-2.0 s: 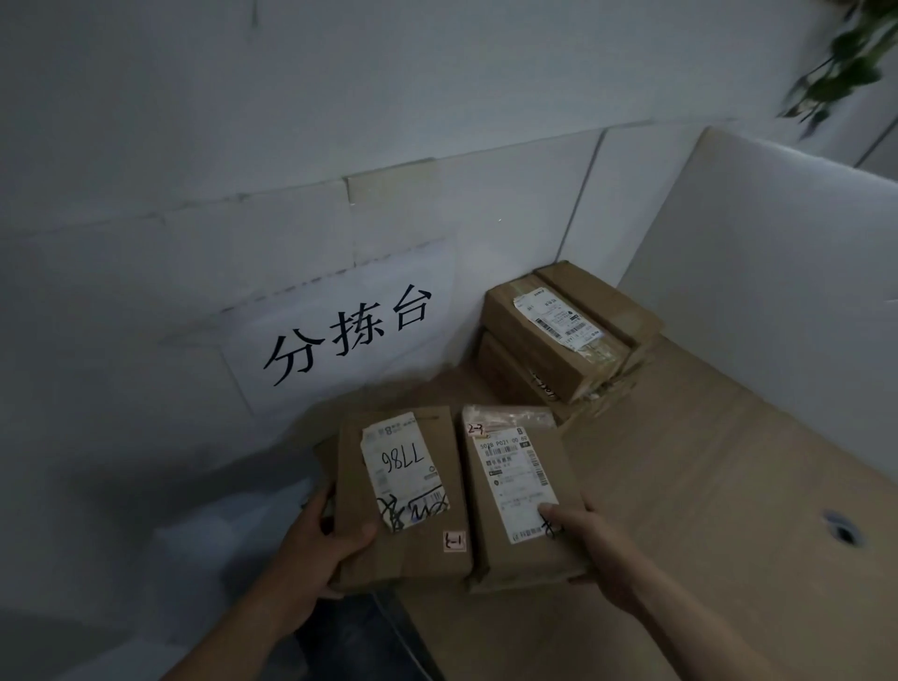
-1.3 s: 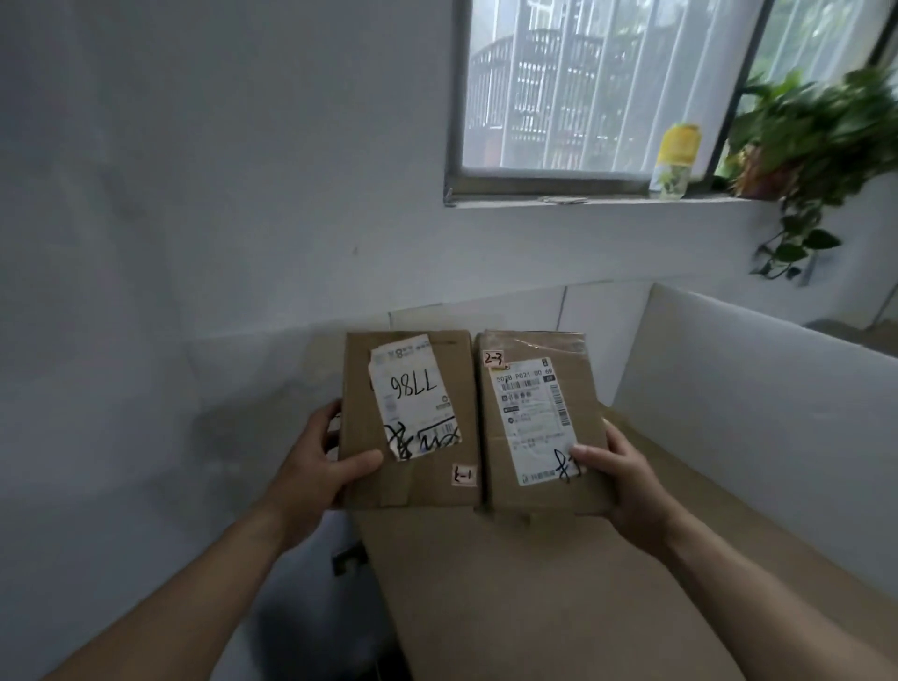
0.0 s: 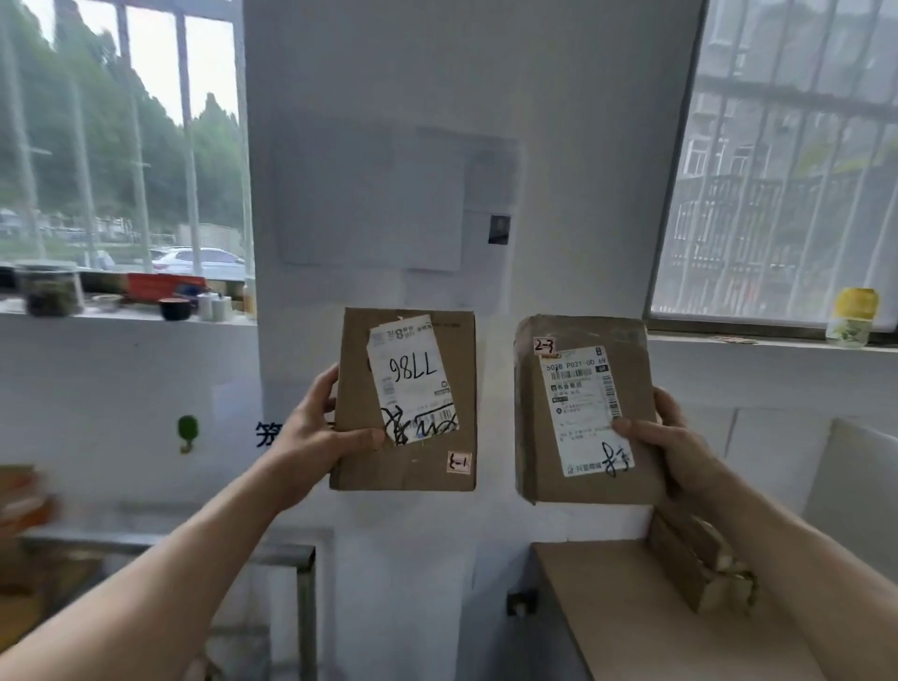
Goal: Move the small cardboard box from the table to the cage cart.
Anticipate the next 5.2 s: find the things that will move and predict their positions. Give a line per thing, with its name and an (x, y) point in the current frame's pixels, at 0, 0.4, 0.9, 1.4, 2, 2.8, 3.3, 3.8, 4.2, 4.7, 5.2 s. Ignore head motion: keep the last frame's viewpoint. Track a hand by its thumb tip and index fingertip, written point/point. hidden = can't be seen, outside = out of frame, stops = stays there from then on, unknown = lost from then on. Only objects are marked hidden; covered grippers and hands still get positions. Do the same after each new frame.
cardboard box with large handwritten 7786 label: (406, 399) (324, 398) (311, 386) (309, 415) (116, 508) outside outside outside outside outside outside
taped cardboard box with 2-3 sticker: (589, 410) (538, 393) (505, 379) (484, 390) (340, 432) (58, 615) outside outside outside outside outside
left hand: (382, 443)/(360, 364) (298, 444)/(274, 361) (290, 439)/(257, 356) (296, 469)/(229, 384) (86, 581)/(6, 492) outside outside outside outside outside outside
right hand: (611, 439)/(617, 390) (557, 421)/(564, 373) (529, 399)/(529, 358) (513, 405)/(505, 363) (367, 443)/(364, 398) (77, 613)/(97, 561) outside outside outside outside outside

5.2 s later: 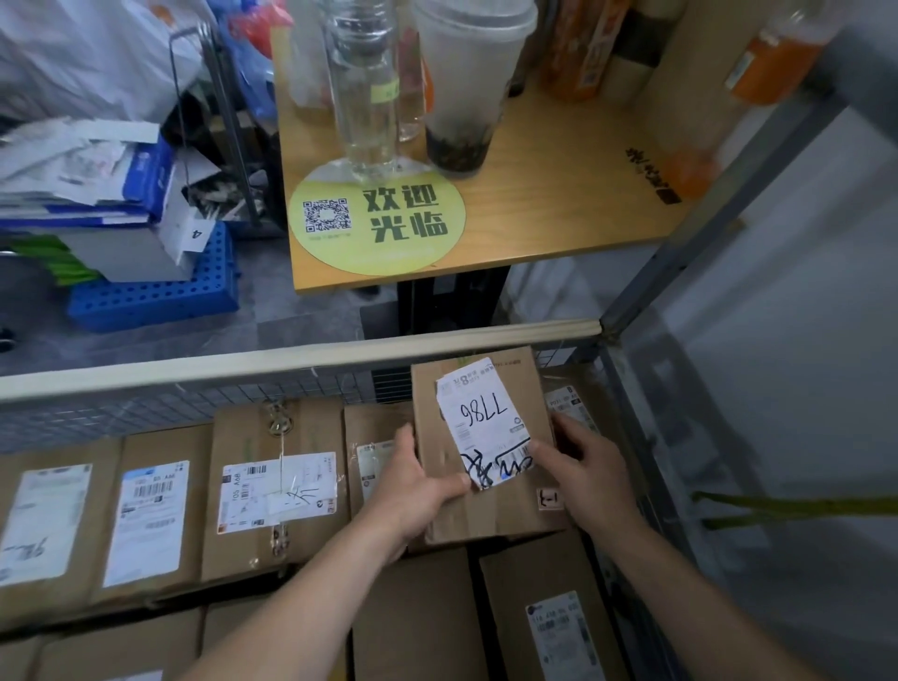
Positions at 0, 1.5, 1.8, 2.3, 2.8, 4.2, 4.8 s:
cardboard box with large handwritten 7786 label: (488, 444) (457, 441) (456, 461) (456, 461) hidden hidden hidden
left hand: (467, 484)/(439, 434) (430, 482)/(422, 453) (453, 451)/(430, 374) unknown
right hand: (529, 445)/(527, 413) (485, 461)/(484, 414) (498, 442)/(536, 384) unknown

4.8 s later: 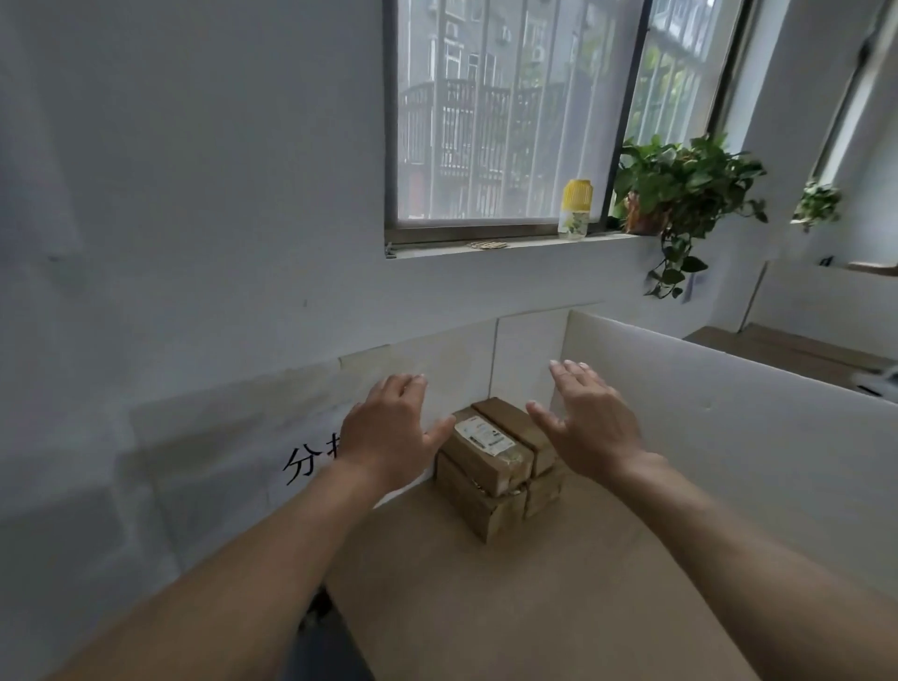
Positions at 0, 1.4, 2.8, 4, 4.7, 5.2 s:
narrow cardboard box with white shipping label: (484, 447) (482, 442) (532, 445) (538, 414) (383, 417) (363, 420)
narrow plain creased cardboard box: (522, 428) (514, 427) (588, 444) (622, 406) (549, 407) (568, 396)
left hand: (449, 410)/(420, 367) (475, 441)/(466, 439) (521, 457)/(509, 436) (521, 442)/(500, 375) (375, 444)/(351, 366) (354, 449)/(322, 366)
right hand: (529, 400)/(555, 358) (509, 442)/(533, 434) (590, 454)/(594, 449) (620, 418)/(627, 378) (548, 433)/(570, 371) (571, 423)/(584, 357)

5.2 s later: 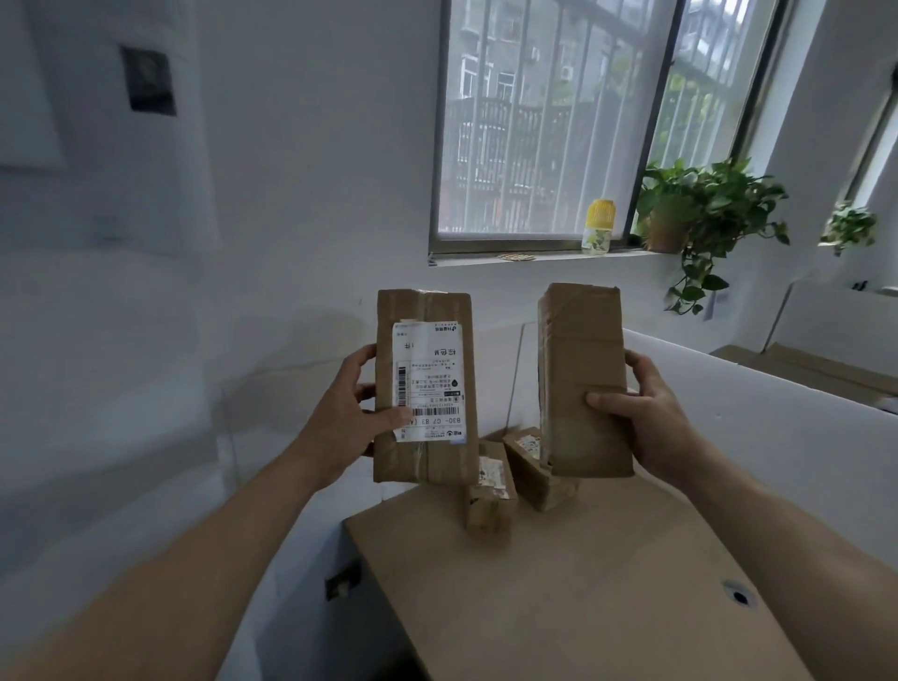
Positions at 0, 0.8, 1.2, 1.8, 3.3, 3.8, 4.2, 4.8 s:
narrow cardboard box with white shipping label: (425, 386) (348, 472) outside hidden hidden hidden hidden hidden
narrow plain creased cardboard box: (585, 381) (528, 403) (404, 483) hidden hidden hidden hidden hidden
left hand: (412, 413)/(389, 347) (312, 508)/(257, 423) outside unknown
right hand: (587, 401)/(600, 350) (513, 419)/(522, 361) (401, 481)/(404, 400) unknown

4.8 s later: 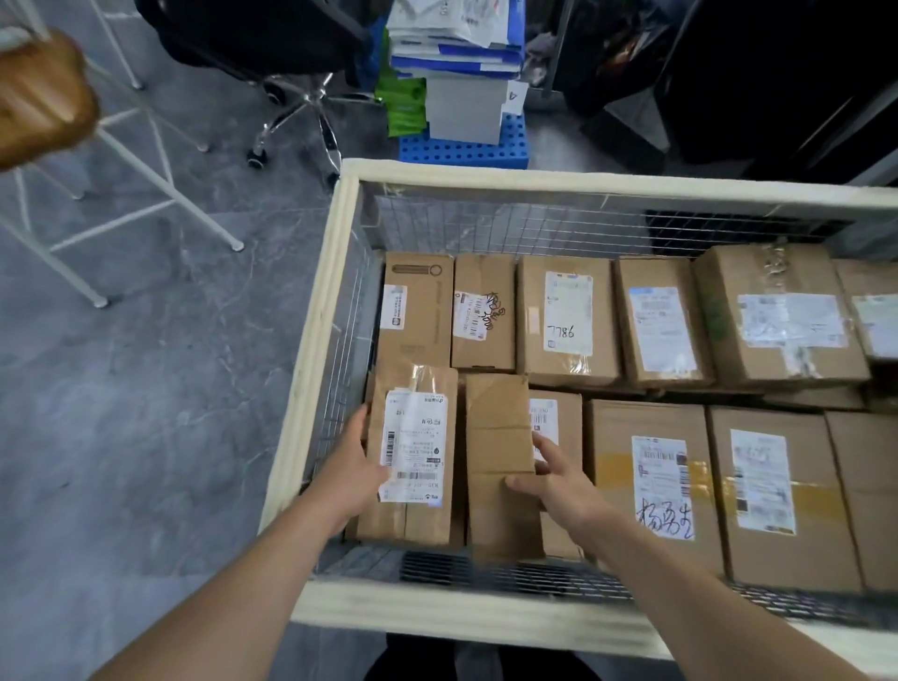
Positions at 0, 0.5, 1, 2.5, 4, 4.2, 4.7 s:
narrow cardboard box with white shipping label: (410, 452) (403, 459) (434, 579) hidden hidden hidden hidden
left hand: (395, 469)/(369, 404) (389, 452)/(388, 395) outside unknown
right hand: (505, 477)/(517, 436) (545, 451)/(562, 415) outside unknown

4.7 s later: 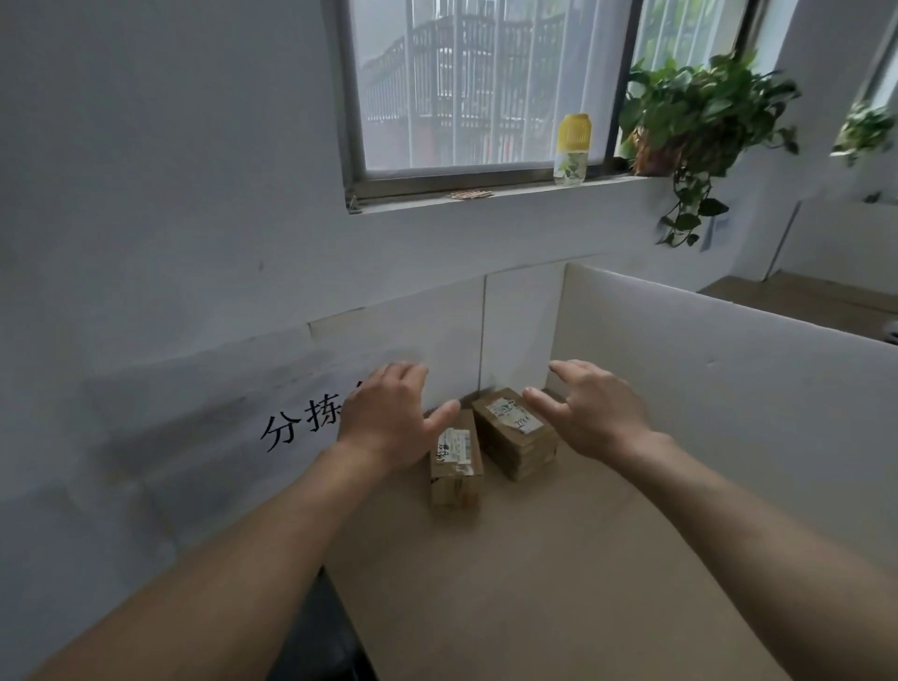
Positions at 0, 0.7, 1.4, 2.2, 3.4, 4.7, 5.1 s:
small taped cardboard box with barcodes: (455, 458) (455, 458) (459, 446) (514, 536) (500, 583) (463, 325) (451, 316)
worn cardboard box with torn, blue-marked label: (514, 431) (514, 431) (510, 424) (584, 534) (595, 614) (674, 324) (707, 289)
left hand: (453, 397)/(422, 364) (478, 402)/(461, 384) (467, 456)/(458, 422) (519, 556)/(516, 514) (493, 602)/(481, 558) (442, 361)/(411, 291) (427, 359)/(382, 271)
right hand: (522, 388)/(551, 362) (507, 400)/(538, 376) (507, 448)/(528, 408) (549, 561)/(600, 546) (600, 625)/(614, 625) (712, 361)/(707, 315) (751, 335)/(737, 281)

